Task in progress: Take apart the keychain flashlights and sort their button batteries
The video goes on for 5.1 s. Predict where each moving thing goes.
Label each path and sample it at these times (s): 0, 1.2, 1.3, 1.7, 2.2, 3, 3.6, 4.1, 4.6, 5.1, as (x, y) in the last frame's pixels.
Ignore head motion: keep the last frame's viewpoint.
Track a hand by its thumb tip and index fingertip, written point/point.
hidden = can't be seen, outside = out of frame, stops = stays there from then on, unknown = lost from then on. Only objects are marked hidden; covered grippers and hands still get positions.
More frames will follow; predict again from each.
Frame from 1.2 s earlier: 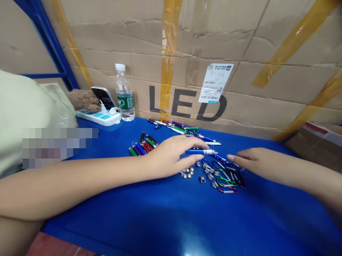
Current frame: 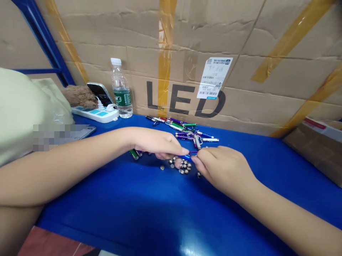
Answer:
blue keychain flashlight: (184, 156) (147, 139) stops
black keychain flashlight: (151, 119) (155, 120) (154, 120) (165, 120) (192, 145) (204, 138) (195, 149) (197, 147) (204, 151) (203, 147)
black carabiner clip: hidden hidden hidden hidden (206, 149) (220, 137) (209, 152) (209, 151) (212, 144) (211, 139)
left hand: (193, 156)/(176, 171) (154, 122)/(156, 119) (153, 122)/(155, 119) (171, 122)/(173, 119) (197, 148)/(201, 144) (191, 189)/(193, 182) (199, 155)/(197, 156) (200, 153)/(205, 150) (202, 159)/(197, 156) (201, 155)/(197, 149)
right hand: (193, 156)/(206, 169) (200, 160)/(213, 171) (200, 159)/(214, 172) (201, 148)/(202, 143) (198, 154)/(197, 154) (210, 140)/(213, 147) (200, 157)/(205, 161) (203, 157)/(209, 164) (210, 146)/(215, 161) (215, 141)/(223, 158)

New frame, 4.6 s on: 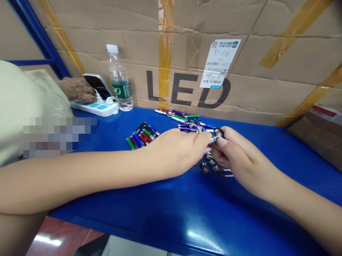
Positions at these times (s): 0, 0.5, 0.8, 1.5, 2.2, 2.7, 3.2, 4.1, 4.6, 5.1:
black keychain flashlight: (212, 140) (211, 136) (221, 156) (204, 147) (187, 138) (159, 145) (157, 127) hidden hidden hidden
black carabiner clip: (219, 133) (218, 128) (238, 112) (212, 145) hidden hidden hidden hidden hidden hidden
left hand: (208, 149)/(202, 146) (206, 145)/(202, 139) (213, 160)/(208, 153) (197, 139)/(195, 139) (200, 132)/(186, 151) (169, 146)/(165, 147) (159, 128)/(162, 128) (170, 150)/(174, 154) (167, 151)/(174, 151) (170, 149)/(176, 151)
right hand: (216, 136)/(221, 151) (223, 130)/(229, 148) (239, 117)/(247, 131) (206, 134)/(217, 154) (209, 141)/(213, 150) unknown

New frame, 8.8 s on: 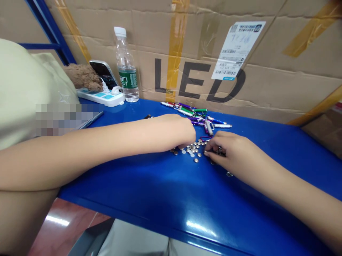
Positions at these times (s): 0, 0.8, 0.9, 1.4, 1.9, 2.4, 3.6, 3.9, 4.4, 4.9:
left hand: (179, 141)/(178, 151) (180, 138)/(183, 141) (180, 138)/(182, 140) (179, 137)/(180, 138) (180, 139)/(180, 140) (174, 147)/(174, 148) (176, 149)/(181, 152) (175, 151)/(182, 153) (187, 150)/(187, 152) (184, 149)/(192, 151)
right hand: (211, 151)/(207, 153) (203, 153)/(199, 155) (203, 154)/(199, 155) (207, 155)/(203, 157) (209, 156)/(205, 162) (210, 152)/(205, 154) (196, 152)/(194, 151) (198, 153)/(197, 153) (205, 155)/(203, 160) (200, 150)/(196, 151)

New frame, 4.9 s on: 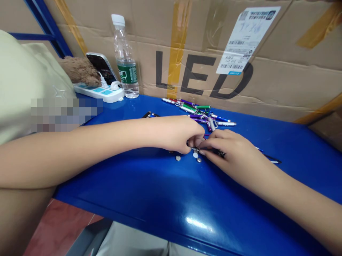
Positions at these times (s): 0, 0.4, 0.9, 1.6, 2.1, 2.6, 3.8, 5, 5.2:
left hand: (186, 148)/(194, 150) (185, 144)/(193, 148) (189, 142)/(194, 146) (183, 138)/(186, 140) (182, 137)/(188, 136) (180, 136)/(187, 140) (187, 136)/(189, 138) (188, 135)/(188, 136) (192, 136)/(194, 138)
right hand: (202, 149)/(198, 150) (203, 149)/(198, 152) (200, 149)/(198, 152) (205, 152)/(203, 156) (207, 143)/(204, 145) (200, 141)/(196, 142) (204, 147)/(201, 150) (209, 145)/(207, 150) (211, 145)/(208, 150)

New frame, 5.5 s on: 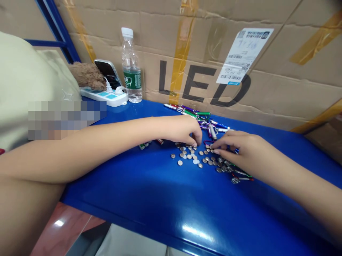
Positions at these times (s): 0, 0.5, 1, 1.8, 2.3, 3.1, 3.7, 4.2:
left hand: (194, 144)/(200, 147) (192, 145)/(195, 148) (193, 145)/(191, 148) (189, 144)/(194, 149) (191, 145)/(189, 147) (190, 144)/(193, 147) (192, 143)/(193, 146) (196, 148)/(195, 151)
right hand: (216, 149)/(210, 150) (211, 149)/(206, 150) (206, 150)/(206, 152) (216, 147)/(207, 146) (212, 146)/(209, 150) (210, 149)/(203, 152) (208, 148)/(205, 150) (207, 146)/(206, 149)

